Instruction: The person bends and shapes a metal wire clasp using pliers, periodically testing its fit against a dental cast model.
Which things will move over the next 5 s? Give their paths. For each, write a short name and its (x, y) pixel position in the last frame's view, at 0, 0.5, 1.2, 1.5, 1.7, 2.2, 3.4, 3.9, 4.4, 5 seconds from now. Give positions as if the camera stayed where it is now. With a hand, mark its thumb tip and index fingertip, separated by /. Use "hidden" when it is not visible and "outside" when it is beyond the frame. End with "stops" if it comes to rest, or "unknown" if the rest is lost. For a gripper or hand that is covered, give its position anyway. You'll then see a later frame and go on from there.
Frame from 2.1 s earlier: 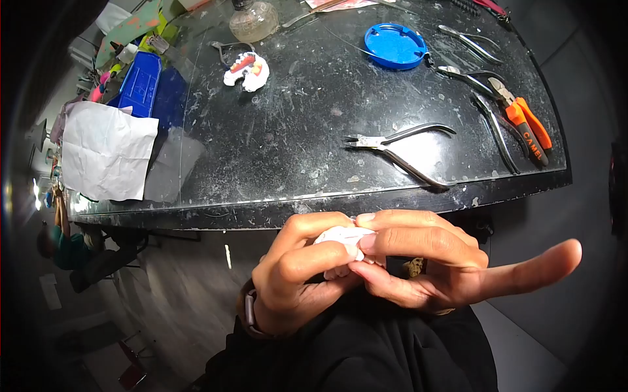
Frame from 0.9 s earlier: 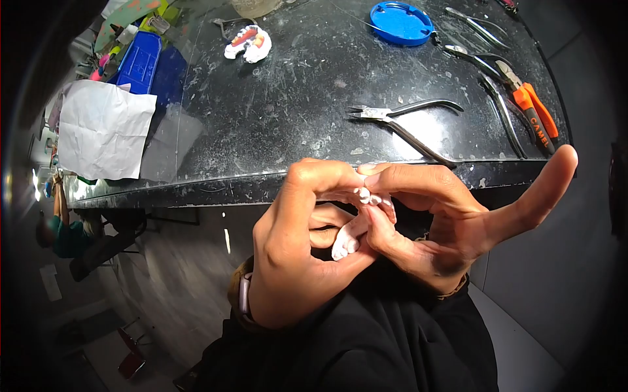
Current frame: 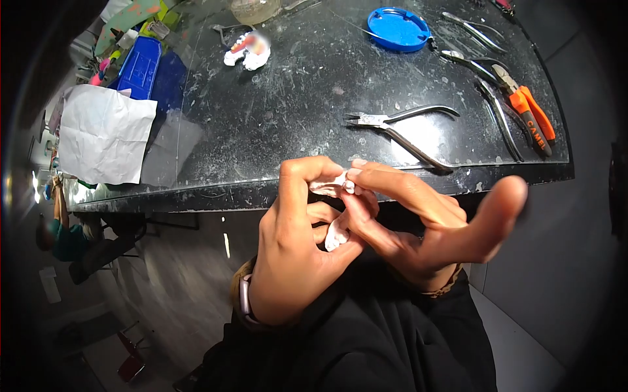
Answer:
white horseshoe-shaped dental cast: (345, 204) (313, 142) stops
small metal wire clasp: hidden hidden (335, 243) (326, 287) (320, 297) (343, 289) (345, 248) (353, 246) (361, 237) (366, 230)
steel pliers with wide curved handles: (387, 123) (387, 123) (387, 123) (397, 126) (413, 158) (361, 275) (357, 251) (362, 250) (375, 245) (374, 240)
left hand: (366, 215)/(334, 170) (319, 160)/(281, 115) (326, 247)/(313, 239) (314, 281)/(300, 282) (312, 281)/(294, 301) (348, 289)/(319, 285) (337, 240)/(326, 254) (322, 246)/(339, 249) (360, 255)/(353, 230) (363, 245)/(362, 225)
right hand: (370, 205)/(515, 173) (349, 189)/(518, 123) (413, 203)/(451, 142) (419, 148)/(431, 136) (418, 193)/(436, 173) (362, 297)/(347, 286) (353, 275)/(358, 278) (357, 274)/(366, 278) (357, 259)/(367, 253) (357, 255)/(357, 233)

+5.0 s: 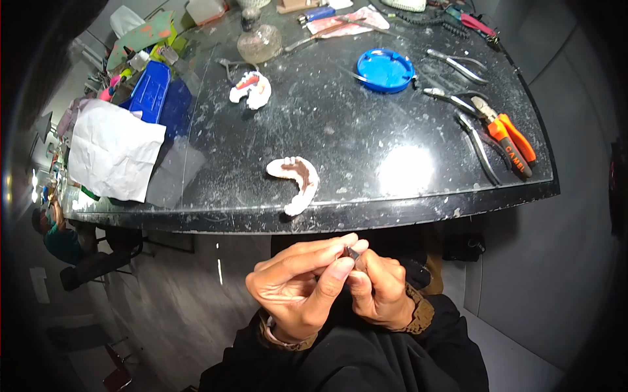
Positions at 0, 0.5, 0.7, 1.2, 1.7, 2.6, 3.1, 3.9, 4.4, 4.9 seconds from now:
small metal wire clasp: (347, 250) (341, 248) (344, 244) (351, 234) (359, 224) (337, 279) (353, 285) (339, 284) (341, 290) (367, 321)
steel pliers with wide curved handles: (356, 260) (352, 258) (366, 237) (402, 199) (375, 233) (401, 159) stops
steel pliers with narrow handles: (477, 142) (477, 142) (477, 142) (477, 142) (477, 142) (477, 142) (477, 142) (477, 142) (469, 133) (424, 286)
left hand: (343, 261)/(341, 244) (343, 260)/(324, 257) (302, 241)/(288, 236) (258, 244)/(252, 242) (345, 246)/(341, 229) (331, 287)/(328, 277) (350, 298)/(333, 269) (328, 275)/(327, 271) (326, 276)/(324, 281) (359, 328)/(356, 312)
right hand: (341, 272)/(341, 254) (338, 272)/(336, 272) (358, 252)/(357, 258) (398, 216)/(393, 243) (368, 251)/(365, 265) (377, 247)/(377, 221) (359, 291)/(357, 286) (479, 160)/(491, 154) (477, 145)/(482, 133) (404, 309)/(409, 279)

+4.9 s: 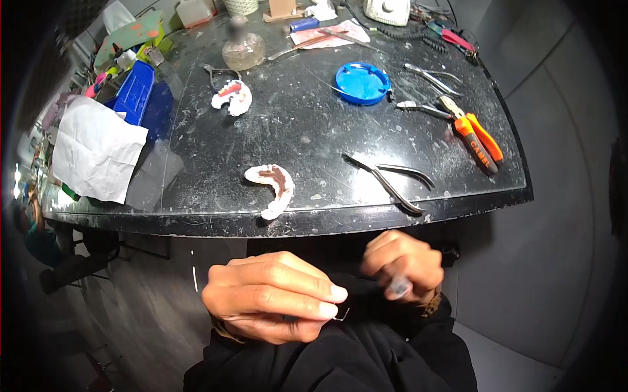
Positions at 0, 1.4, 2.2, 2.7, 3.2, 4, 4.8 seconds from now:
small metal wire clasp: (343, 316) (353, 325) (356, 316) (351, 320) (348, 319) hidden hidden
steel pliers with narrow handles: (397, 285) (362, 301) (366, 300) (360, 306) (358, 308) (359, 302) (370, 323)
left hand: (336, 323)/(332, 306) (346, 325)/(341, 316) (352, 317)/(349, 301) (345, 315)/(341, 311) (344, 310)/(340, 312) (344, 300)/(339, 298) (354, 311)/(349, 321)
right hand: (379, 306)/(382, 279) (353, 315)/(358, 289) (358, 306)/(363, 288) (356, 312)/(360, 301) (349, 310)/(361, 298) (356, 303)/(365, 294) (369, 319)/(366, 309)

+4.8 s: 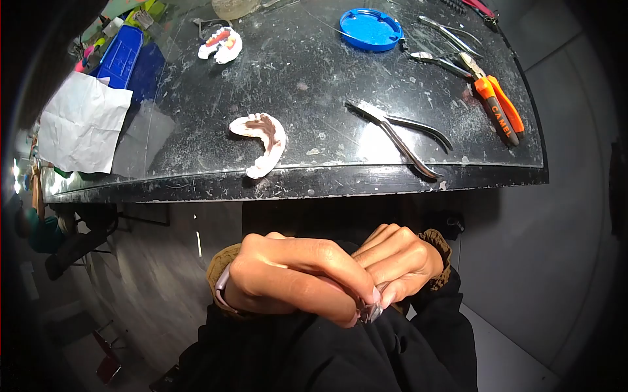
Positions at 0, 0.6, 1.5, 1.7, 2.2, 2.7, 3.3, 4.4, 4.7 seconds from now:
small metal wire clasp: hidden hidden hidden hidden (342, 290) (344, 308) (340, 315) (332, 285) (329, 267)
steel pliers with narrow handles: (371, 311) (376, 323) (375, 315) (372, 308) (465, 111) (363, 291) (363, 299) (446, 106) (449, 107)
left hand: (354, 304)/(346, 315) (352, 322)/(352, 324) (360, 302)/(354, 314) (354, 300)/(346, 311) (313, 277)/(330, 278) (325, 296)/(316, 300) (319, 302)/(322, 305) (311, 269)/(311, 278) (322, 263)/(313, 258)
right hand: (371, 308)/(368, 292) (375, 318)/(373, 301) (376, 307)/(357, 302) (377, 303)/(358, 298) (477, 131)/(475, 132) (362, 300)/(363, 274) (349, 296)/(363, 281) (454, 120)/(458, 116) (392, 155)/(411, 142)

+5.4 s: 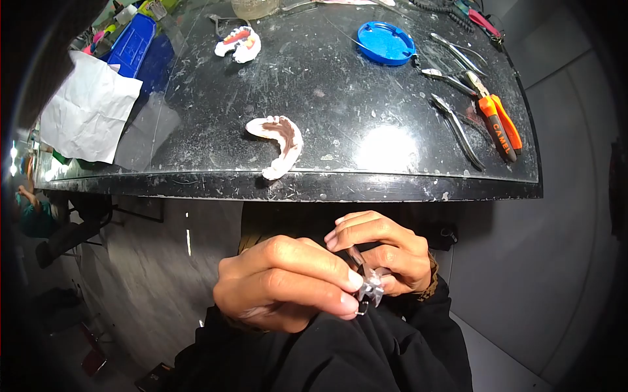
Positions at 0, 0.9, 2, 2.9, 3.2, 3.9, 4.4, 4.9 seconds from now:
small metal wire clasp: (361, 310) (353, 296) (344, 283) (359, 241) (362, 235) (345, 258) (370, 284) (374, 294)
steel pliers with wide curved handles: (371, 284) (363, 278) (417, 194) (392, 135) stops
steel pliers with narrow handles: (455, 122) (455, 122) (455, 122) (455, 122) (455, 122) (470, 137) (395, 276) (392, 281)
left hand: (357, 299)/(350, 297) (336, 276)/(333, 280) (321, 274)/(323, 274) (360, 254)/(349, 232) (355, 242)/(355, 230) (336, 266)/(335, 259) (356, 288)/(353, 280) (361, 295)/(361, 279)
right hand: (355, 289)/(351, 269) (356, 288)/(355, 269) (400, 212)/(413, 205) (360, 246)/(370, 236) (360, 243)/(373, 228) (461, 155)/(469, 148) (384, 286)/(402, 258) (379, 289)/(410, 266)

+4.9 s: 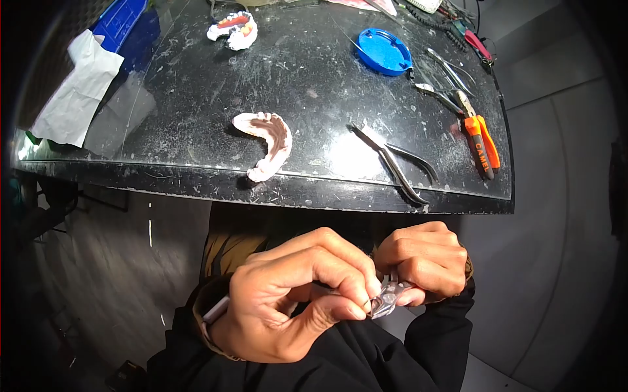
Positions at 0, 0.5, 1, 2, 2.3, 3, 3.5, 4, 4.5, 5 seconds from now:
small metal wire clasp: (372, 307) (356, 285) (343, 254) (355, 285) (355, 288) (359, 292) (353, 300) (346, 275) (352, 279) (352, 286)
steel pliers with wide curved handles: (382, 145) (382, 145) (382, 145) (387, 269) (379, 267) (380, 273) (379, 265) (372, 258) (374, 265) (374, 270)
steel pliers with narrow handles: (388, 294) (375, 279) (458, 136) (449, 132) stops
left hand: (370, 312)/(365, 295) (359, 287)/(352, 284) (334, 261)/(326, 253) (342, 291)/(348, 286) (342, 297)/(354, 296) (349, 310)/(353, 297) (359, 306)/(335, 289) (340, 285)/(343, 282) (339, 294)/(342, 291) (340, 302)/(343, 299)
right hand: (372, 300)/(400, 278) (372, 284)/(400, 261) (456, 143)/(468, 148) (361, 251)/(387, 234) (358, 230)/(374, 223) (354, 227)/(383, 232) (357, 252)/(389, 236) (348, 238)/(371, 220) (348, 230)/(365, 221) (347, 237)/(365, 223)

